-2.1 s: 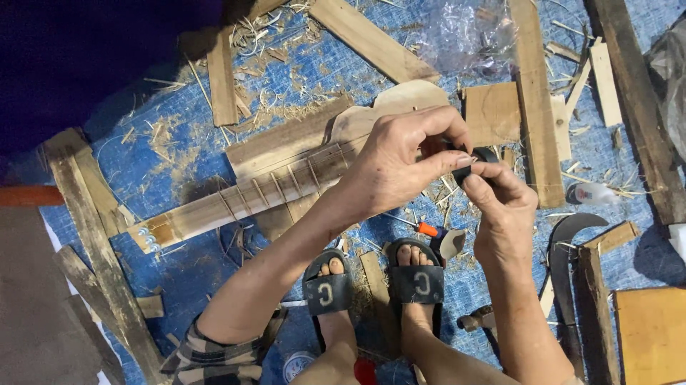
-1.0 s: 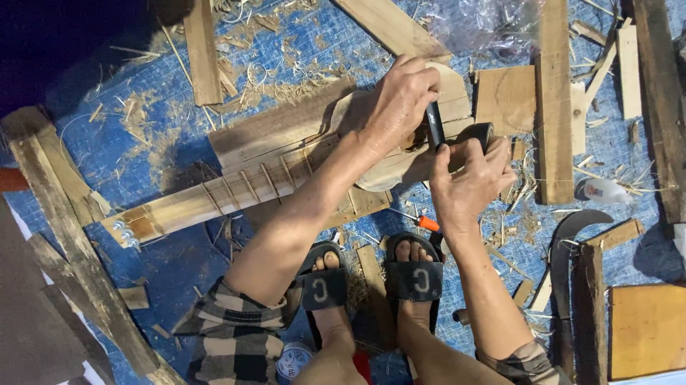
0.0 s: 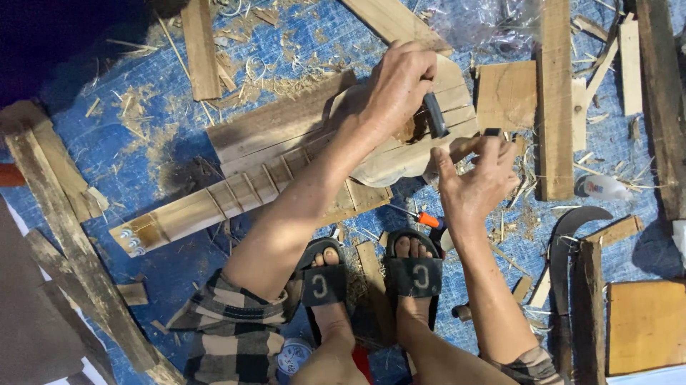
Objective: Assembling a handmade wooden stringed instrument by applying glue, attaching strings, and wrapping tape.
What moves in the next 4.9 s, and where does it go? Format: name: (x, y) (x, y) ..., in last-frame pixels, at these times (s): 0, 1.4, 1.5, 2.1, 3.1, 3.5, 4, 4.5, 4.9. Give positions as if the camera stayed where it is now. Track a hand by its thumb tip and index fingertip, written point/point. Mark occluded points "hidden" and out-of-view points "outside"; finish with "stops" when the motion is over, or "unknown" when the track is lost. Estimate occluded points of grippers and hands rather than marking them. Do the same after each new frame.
black tape roll: (490, 139) (477, 125) (478, 125) (478, 135) (521, 165) (507, 179) (462, 228) (407, 246) (399, 252)
strip of black tape: (435, 114) (437, 110) (437, 107) (436, 100) (435, 112) (428, 112) stops
left hand: (428, 81)/(429, 87) (442, 81)/(433, 76) (431, 75)/(419, 69) (416, 58)/(419, 51) (432, 151)/(454, 103) (441, 175)/(443, 88) (448, 241)/(451, 210) (394, 240)/(401, 225) (384, 256)/(391, 240)
right hand: (436, 147)/(464, 154) (439, 130)/(447, 133) (441, 131)/(448, 133) (442, 134)/(446, 127) (519, 164)/(528, 148) (525, 194)/(552, 167) (495, 244)/(505, 207) (399, 276)/(406, 255) (402, 284)/(398, 267)

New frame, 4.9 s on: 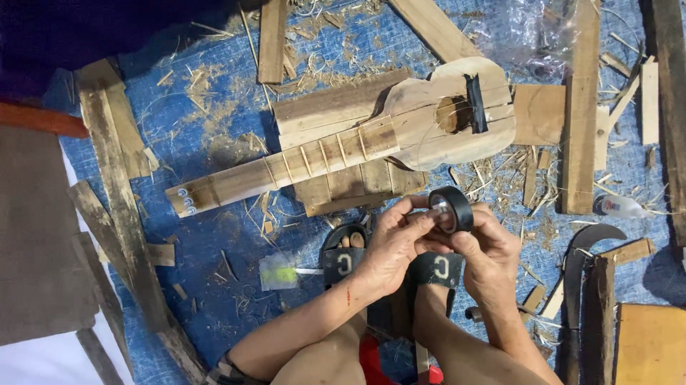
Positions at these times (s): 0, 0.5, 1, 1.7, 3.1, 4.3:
black tape roll: (451, 210) (450, 207) (463, 225) (448, 229) (447, 244) (444, 242)
left hand: (435, 215)/(440, 204) (431, 216)/(444, 219) (444, 232)/(441, 211) (450, 241)/(453, 221) (451, 246)/(457, 231) (456, 254)/(456, 230)
right hand: (456, 232)/(450, 221) (467, 225)/(452, 202) (467, 227)/(462, 207) (454, 236)/(459, 212) (476, 234)/(457, 225) (474, 238)/(458, 230)

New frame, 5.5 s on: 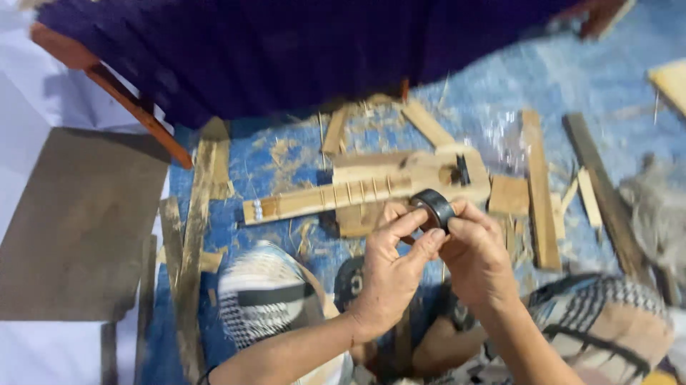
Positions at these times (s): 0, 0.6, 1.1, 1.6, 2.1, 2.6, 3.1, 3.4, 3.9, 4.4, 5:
black tape roll: (432, 209) (432, 241) (433, 240) (431, 243) (433, 254) (432, 249) (431, 250) (429, 245) (433, 241) (431, 246) (440, 247)
left hand: (443, 230)/(445, 212) (436, 262)/(437, 244) (437, 243)/(439, 244) (422, 224)/(411, 209) (435, 222)/(438, 238) (444, 232)/(443, 246) (450, 239)/(447, 250) (441, 233)/(442, 241) (437, 249)/(420, 222) (434, 263)/(430, 261) (436, 263)/(435, 253)
right hand: (452, 225)/(448, 224) (448, 269)/(441, 257) (448, 260)/(436, 252) (441, 260)/(433, 245) (442, 267)/(435, 250) (445, 263)/(442, 261) (446, 269)/(443, 269) (442, 275)/(437, 266) (438, 267)/(439, 259) (433, 275)/(439, 276) (446, 277)/(445, 264)

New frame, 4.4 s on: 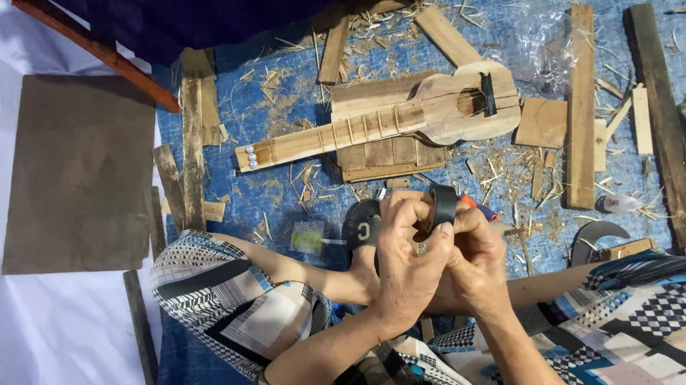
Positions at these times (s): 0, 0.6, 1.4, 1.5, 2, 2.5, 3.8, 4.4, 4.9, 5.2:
black tape roll: (442, 207) (452, 210) (448, 248) (446, 245) (440, 232) (449, 240) (447, 232) (445, 232) (438, 223) (433, 224)
left hand: (444, 231)/(439, 227) (444, 239)/(446, 221) (448, 270)/(463, 230) (446, 264)/(465, 220) (434, 238)/(439, 233) (446, 248)/(445, 238) (439, 236)/(443, 236) (448, 234)/(444, 233) (418, 217)/(432, 225) (438, 230)/(429, 228)
right hand: (443, 242)/(450, 241) (459, 242)/(458, 226) (459, 249)/(443, 243) (458, 245)/(438, 239) (465, 224)/(442, 219) (469, 224)/(451, 237) (457, 238)/(452, 235) (456, 230)/(443, 225) (460, 232)/(444, 224) (453, 236)/(445, 228)

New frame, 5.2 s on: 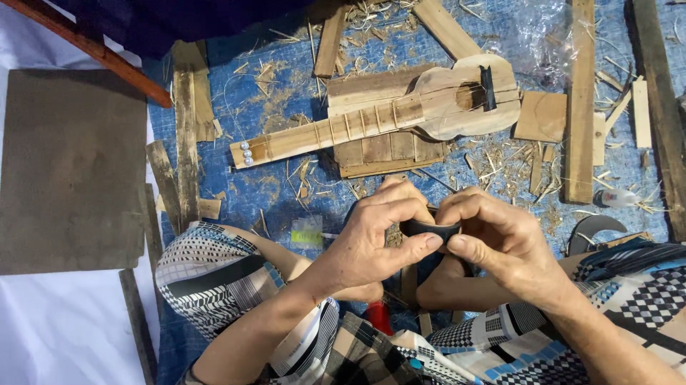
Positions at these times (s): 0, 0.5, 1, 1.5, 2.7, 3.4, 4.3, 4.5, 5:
black tape roll: (432, 230) (437, 227) (446, 235) (446, 235) (463, 247) (450, 248) (454, 206) (453, 210) (445, 218)
left hand: (438, 237)/(428, 235) (414, 235)/(427, 233) (411, 238)/(439, 238) (421, 245)/(428, 239) (451, 250)/(466, 241) (420, 241)/(442, 249) (463, 240)/(441, 204) (447, 230)/(446, 218) (452, 243)/(442, 234)
right hand: (453, 242)/(445, 233) (442, 245)/(446, 229) (458, 250)/(457, 240) (445, 247)/(454, 244) (491, 250)/(474, 248) (467, 254)/(461, 254) (469, 239)/(473, 229) (450, 243)/(448, 222) (474, 229)/(474, 219)

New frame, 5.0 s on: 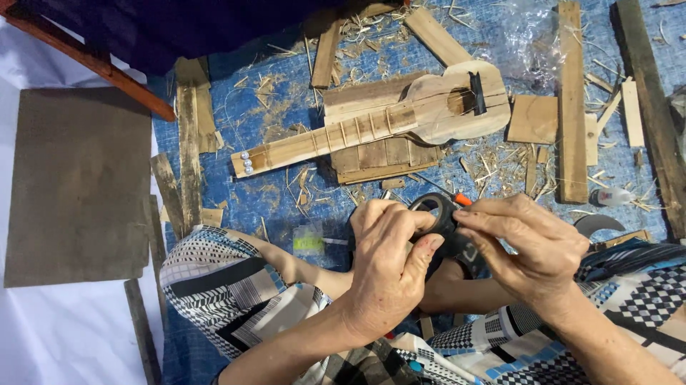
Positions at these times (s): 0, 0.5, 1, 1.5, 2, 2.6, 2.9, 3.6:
black tape roll: (432, 215) (428, 221) (446, 237) (446, 248) (440, 246) (421, 219) (420, 217) (401, 230)
left hand: (437, 237)/(430, 230) (434, 233)/(429, 232) (432, 237)/(437, 235) (435, 237)/(441, 243) (430, 232)/(436, 242) (398, 209)/(415, 217) (402, 220)/(415, 220) (392, 221)/(415, 237)
right hand: (461, 225)/(460, 215) (459, 220)/(459, 221) (456, 247)/(442, 217) (474, 237)/(456, 243) (458, 253)/(450, 252) (446, 233)/(449, 222) (445, 222)/(444, 219) (527, 150)/(521, 163)

